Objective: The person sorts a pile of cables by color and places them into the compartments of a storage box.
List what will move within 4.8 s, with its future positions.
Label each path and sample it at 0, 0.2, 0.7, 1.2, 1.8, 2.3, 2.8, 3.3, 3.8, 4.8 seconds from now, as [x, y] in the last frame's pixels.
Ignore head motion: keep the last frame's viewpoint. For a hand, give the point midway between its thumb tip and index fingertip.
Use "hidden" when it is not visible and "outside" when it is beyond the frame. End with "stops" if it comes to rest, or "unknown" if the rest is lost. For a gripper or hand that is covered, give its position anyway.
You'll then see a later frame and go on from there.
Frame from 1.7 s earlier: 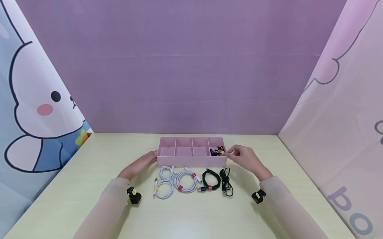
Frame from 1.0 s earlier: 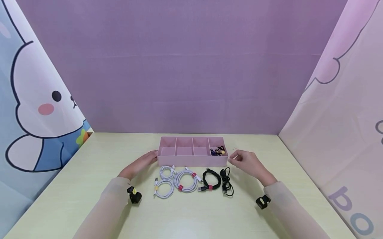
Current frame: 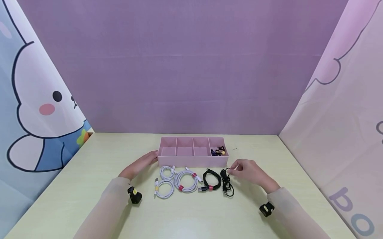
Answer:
right hand: [229, 171] [229, 173] [228, 178] [226, 179] [224, 180] [224, 180] [225, 180] [225, 177] [225, 177] [225, 173]

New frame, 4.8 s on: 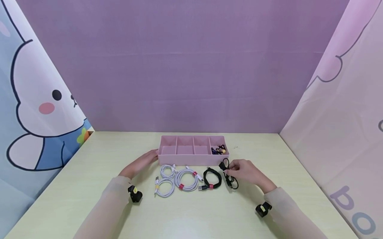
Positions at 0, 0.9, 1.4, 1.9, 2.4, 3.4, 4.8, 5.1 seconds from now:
thin black bundled cable: [229, 175] [228, 170] [227, 166] [226, 163] [225, 159] [224, 152] [222, 145] [221, 143]
right hand: [226, 172] [225, 167] [224, 165] [223, 161] [223, 156] [222, 150] [219, 143] [219, 141]

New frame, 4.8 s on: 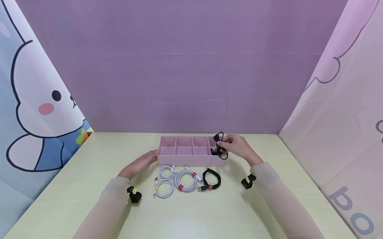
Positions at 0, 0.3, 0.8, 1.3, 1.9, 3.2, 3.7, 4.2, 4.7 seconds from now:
right hand: [219, 144] [218, 142] [216, 142] [215, 141] [216, 141] [217, 147] [219, 151] [220, 154] [220, 157]

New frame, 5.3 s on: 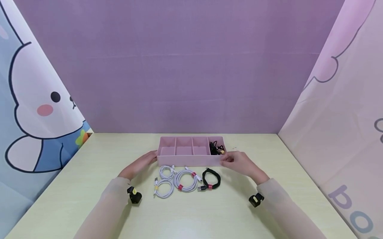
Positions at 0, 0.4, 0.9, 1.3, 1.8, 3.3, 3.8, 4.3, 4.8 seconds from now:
black coiled cable with red tie: [211, 179] [211, 179] [211, 179] [211, 179] [212, 179] [213, 180] [213, 179] [215, 176] [216, 173]
right hand: [220, 163] [218, 166] [217, 172] [216, 174] [216, 175] [217, 177] [217, 175] [217, 171] [219, 168]

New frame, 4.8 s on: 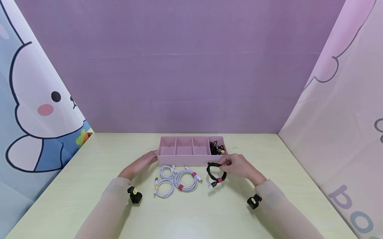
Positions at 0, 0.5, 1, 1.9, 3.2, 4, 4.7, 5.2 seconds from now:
black coiled cable with red tie: [217, 173] [218, 167] [219, 164] [221, 156] [222, 147] [223, 144] stops
right hand: [219, 168] [222, 162] [223, 159] [224, 152] [225, 143] [227, 138] [226, 136] [224, 136]

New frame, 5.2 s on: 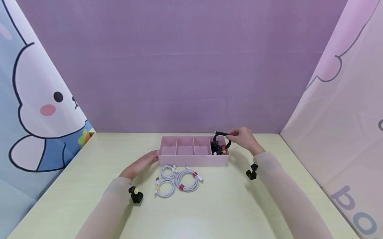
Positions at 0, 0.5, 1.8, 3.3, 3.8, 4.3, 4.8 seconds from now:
right hand: [225, 136] [225, 134] [220, 141] [210, 155] [204, 161] [199, 169] [196, 173]

